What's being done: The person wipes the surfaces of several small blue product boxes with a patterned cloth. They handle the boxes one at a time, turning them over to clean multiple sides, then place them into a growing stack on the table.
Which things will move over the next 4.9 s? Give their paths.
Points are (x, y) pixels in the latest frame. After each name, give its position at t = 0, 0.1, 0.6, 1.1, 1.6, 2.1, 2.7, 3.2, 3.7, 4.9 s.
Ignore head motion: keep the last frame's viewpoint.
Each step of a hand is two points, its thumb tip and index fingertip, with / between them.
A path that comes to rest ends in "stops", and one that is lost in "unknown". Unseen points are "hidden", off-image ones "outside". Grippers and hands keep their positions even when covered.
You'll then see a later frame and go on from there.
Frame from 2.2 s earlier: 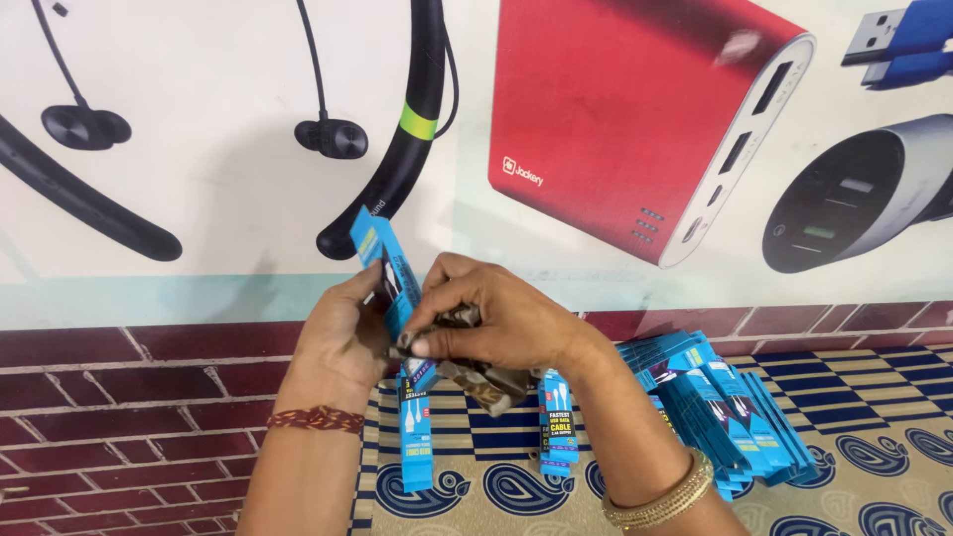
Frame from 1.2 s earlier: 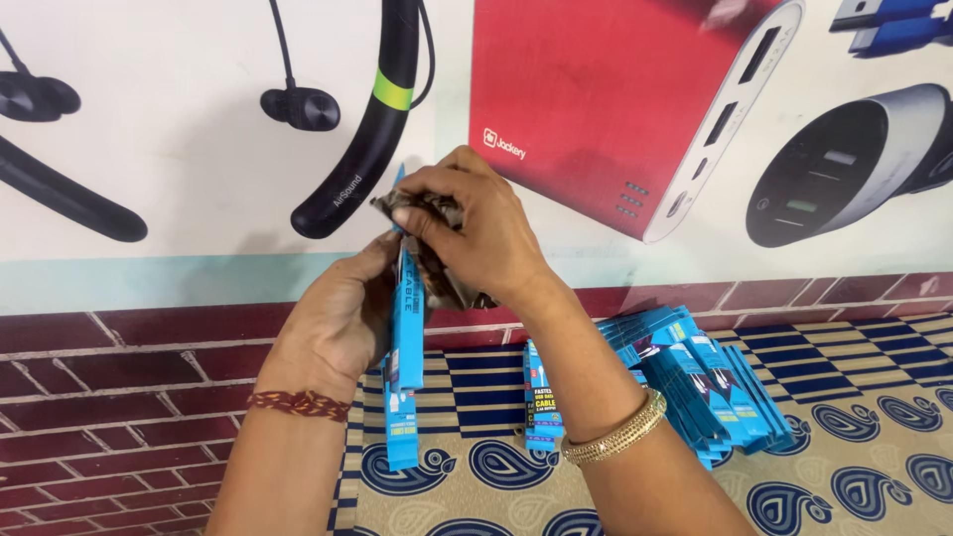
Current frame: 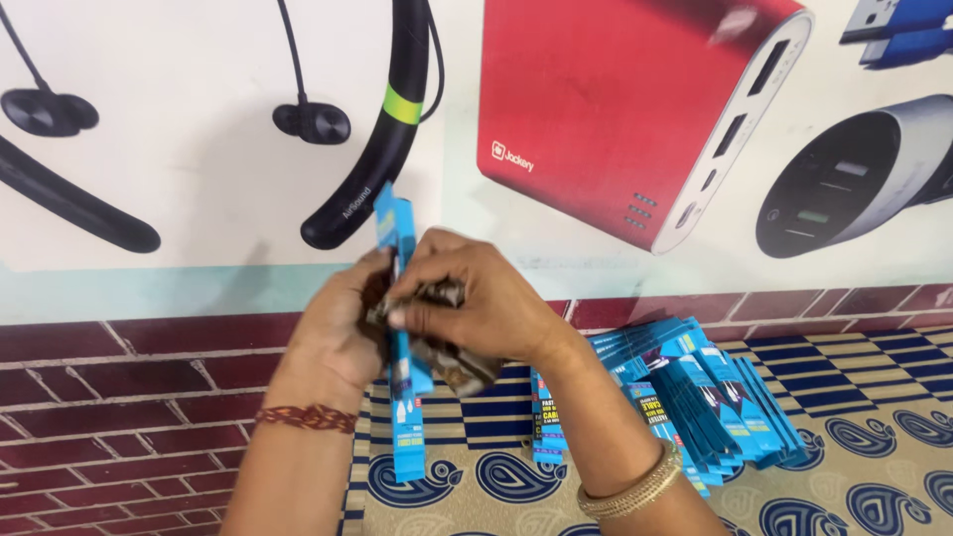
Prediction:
brown patterned cloth: (439, 339) (450, 298) (482, 228) (432, 277) (434, 250) (433, 263) (436, 264) (415, 280) (424, 265) (384, 318)
blue USB cable box: (401, 290) (419, 309) (426, 307) (422, 334) (414, 321) (413, 331) (408, 310) (391, 314) stops
left hand: (381, 243)/(406, 251) (393, 263)/(416, 263) (421, 267)/(436, 248) (416, 258)/(443, 266) (403, 264)/(433, 261) (405, 262)/(434, 260) (392, 253)/(422, 256) (378, 251)/(411, 248) (380, 260)/(410, 260) (360, 276)/(385, 274)
right hand: (395, 322)/(391, 303) (408, 267)/(411, 250) (459, 175)/(469, 159) (431, 246)/(434, 233) (434, 233)/(442, 215) (419, 254)/(416, 241) (413, 252)/(421, 241) (383, 270)/(392, 262) (392, 262)/(402, 259) (369, 335)/(372, 313)

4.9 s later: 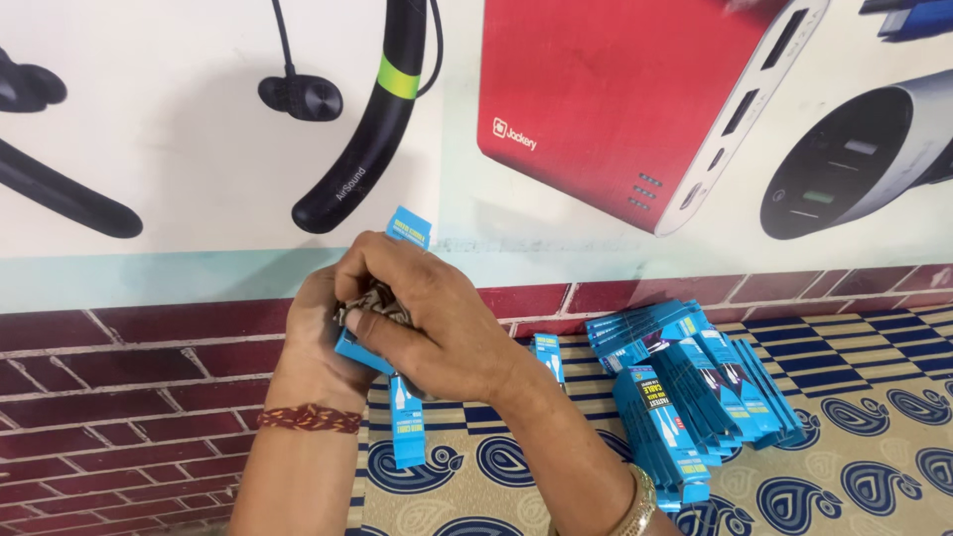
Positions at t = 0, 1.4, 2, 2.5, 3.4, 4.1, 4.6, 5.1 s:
brown patterned cloth: (375, 305) (386, 299) (393, 278) (390, 289) (425, 273) (391, 287) (397, 273) (409, 240)
blue USB cable box: (381, 298) (398, 313) (392, 321) (398, 319) (373, 316) (382, 327) (386, 327) (397, 319)
left hand: (351, 263)/(377, 260) (364, 258)/(392, 252) (358, 239)/(389, 241) (364, 237)/(398, 237) (348, 244)/(395, 243) (364, 258)/(394, 251) (343, 242)/(407, 246) (334, 222)/(431, 257)
right hand: (359, 324)/(362, 300) (369, 305)/(355, 269) (371, 283)/(362, 256) (375, 292)/(365, 258) (389, 197)/(389, 161) (385, 253)/(389, 216) (386, 237)/(390, 224) (387, 214)/(401, 212)

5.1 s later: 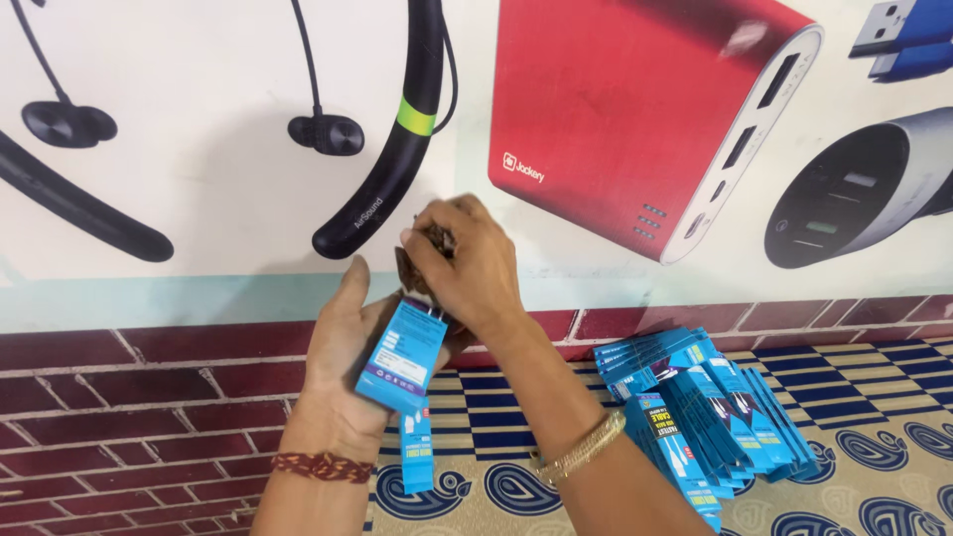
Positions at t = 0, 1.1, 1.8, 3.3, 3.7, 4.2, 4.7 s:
brown patterned cloth: (421, 261) (415, 274) (431, 295) (376, 315) (404, 313) (431, 289) (429, 281)
blue USB cable box: (410, 335) (407, 347) (412, 351) (409, 343) (388, 333) (418, 352) (414, 354)
left hand: (353, 243)/(443, 278) (350, 256)/(430, 280) (352, 276)/(441, 286) (346, 288)/(395, 268) (323, 270)/(409, 276) (365, 274)/(441, 290) (362, 272)/(433, 284)
right hand: (402, 236)/(415, 234) (395, 251)/(401, 242) (410, 282)/(413, 271) (381, 297)/(368, 281) (400, 304)/(387, 289) (427, 268)/(417, 250) (423, 258)/(413, 240)

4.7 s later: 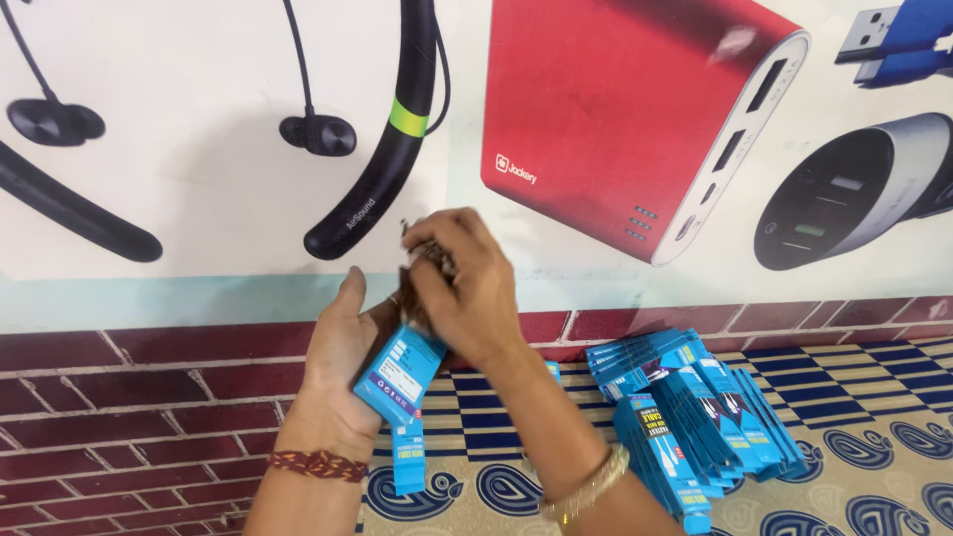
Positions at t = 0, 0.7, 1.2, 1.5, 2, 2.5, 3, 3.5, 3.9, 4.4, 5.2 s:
brown patterned cloth: (423, 280) (417, 293) (413, 302) (503, 265) (490, 351) (498, 362) (496, 380) (492, 392) (490, 394) (531, 380) (533, 402)
blue USB cable box: (408, 354) (425, 374) (423, 380) (401, 360) (412, 361) (416, 338) (413, 363) (413, 398) (414, 399) (420, 395) (424, 425)
left hand: (356, 271)/(427, 283) (405, 328)/(422, 297) (398, 295)/(428, 302) (406, 329)/(407, 308) (432, 350)/(435, 327) (383, 334)/(371, 319) (412, 355)/(415, 346) (410, 377)/(400, 361) (407, 381)/(392, 360) (431, 348)/(414, 322) (475, 346)/(467, 327)
right hand: (417, 257)/(408, 238) (408, 266)/(398, 244) (413, 291)/(404, 257) (494, 245)/(500, 206) (448, 340)/(447, 321) (463, 333)/(467, 327) (463, 353)/(464, 337) (459, 364)/(460, 351) (454, 367)/(457, 355) (513, 346)/(518, 336) (531, 386)/(546, 359)

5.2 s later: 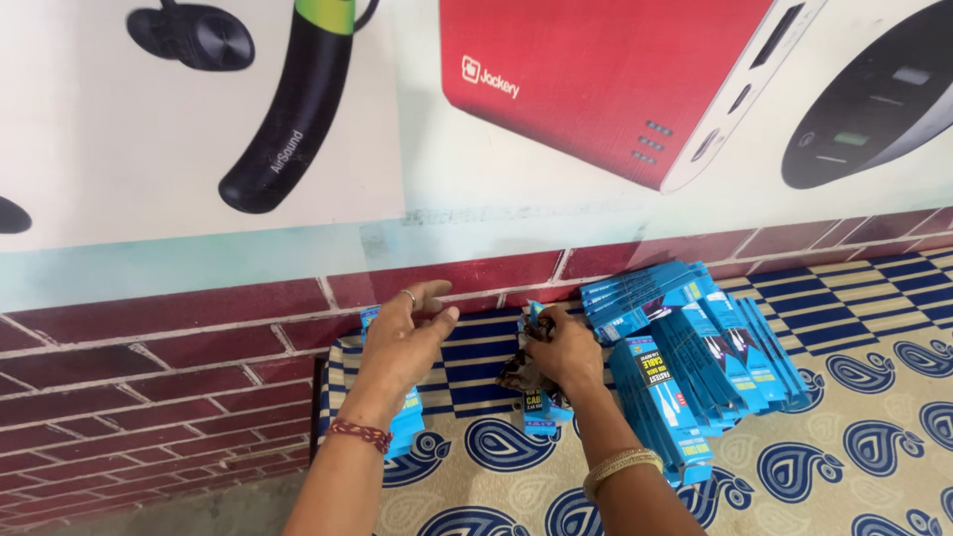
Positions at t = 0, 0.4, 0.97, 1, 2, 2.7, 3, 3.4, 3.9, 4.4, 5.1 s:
brown patterned cloth: (529, 362) (498, 318) (461, 263) (448, 268) (417, 215) (400, 271) (458, 222) (462, 230) (446, 237) (417, 222) (500, 138)
blue USB cable box: (543, 365) (509, 364) hidden hidden hidden hidden hidden hidden hidden hidden hidden
left hand: (456, 310)/(447, 287) (454, 281)/(450, 274) (408, 273)/(443, 270) (405, 278)/(438, 271) (409, 245)/(438, 251) (400, 262)/(431, 261) (383, 245)/(444, 259) (389, 271)/(450, 257) (361, 220)/(450, 244) (402, 237)/(437, 234) (388, 258)/(439, 242)
right hand: (527, 345)/(542, 313) (513, 297)/(511, 265) (486, 254)/(476, 193) (477, 257)/(467, 192) (442, 215)/(438, 174) (438, 269)/(407, 238) (482, 216)/(466, 190) (486, 229)/(471, 216) (473, 230)/(466, 216) (441, 223)/(437, 196) (544, 106)/(529, 62)

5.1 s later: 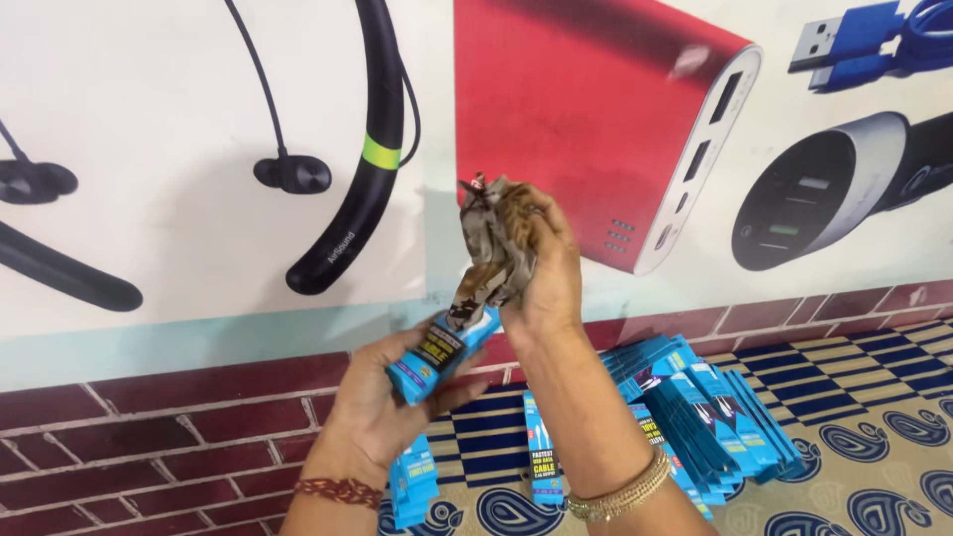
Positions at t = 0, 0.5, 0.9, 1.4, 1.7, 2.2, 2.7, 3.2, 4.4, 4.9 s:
brown patterned cloth: (494, 246) (440, 297) (471, 271) (475, 272) (412, 280) (402, 295) (408, 294) (409, 329) (454, 316) (432, 324)
blue USB cable box: (447, 342) (424, 350) (445, 325) (446, 325) (440, 318) (446, 324) (438, 329) (444, 339) (427, 359) (421, 359)
left hand: (418, 329)/(454, 317) (399, 300)/(434, 297) (398, 285)/(437, 295) (389, 281)/(433, 300) (363, 276)/(433, 269) (357, 285)/(432, 285) (364, 292)/(430, 291) (370, 300)/(435, 306) (340, 300)/(435, 312) (332, 307)/(428, 313)
right hand: (522, 225)/(510, 200) (423, 314)/(431, 290) (468, 274)/(467, 252) (466, 266)/(469, 259) (408, 311)/(407, 296) (399, 339)/(396, 319) (404, 340)/(403, 324) (397, 348)/(402, 335) (433, 312)/(442, 305) (419, 316)/(428, 309)

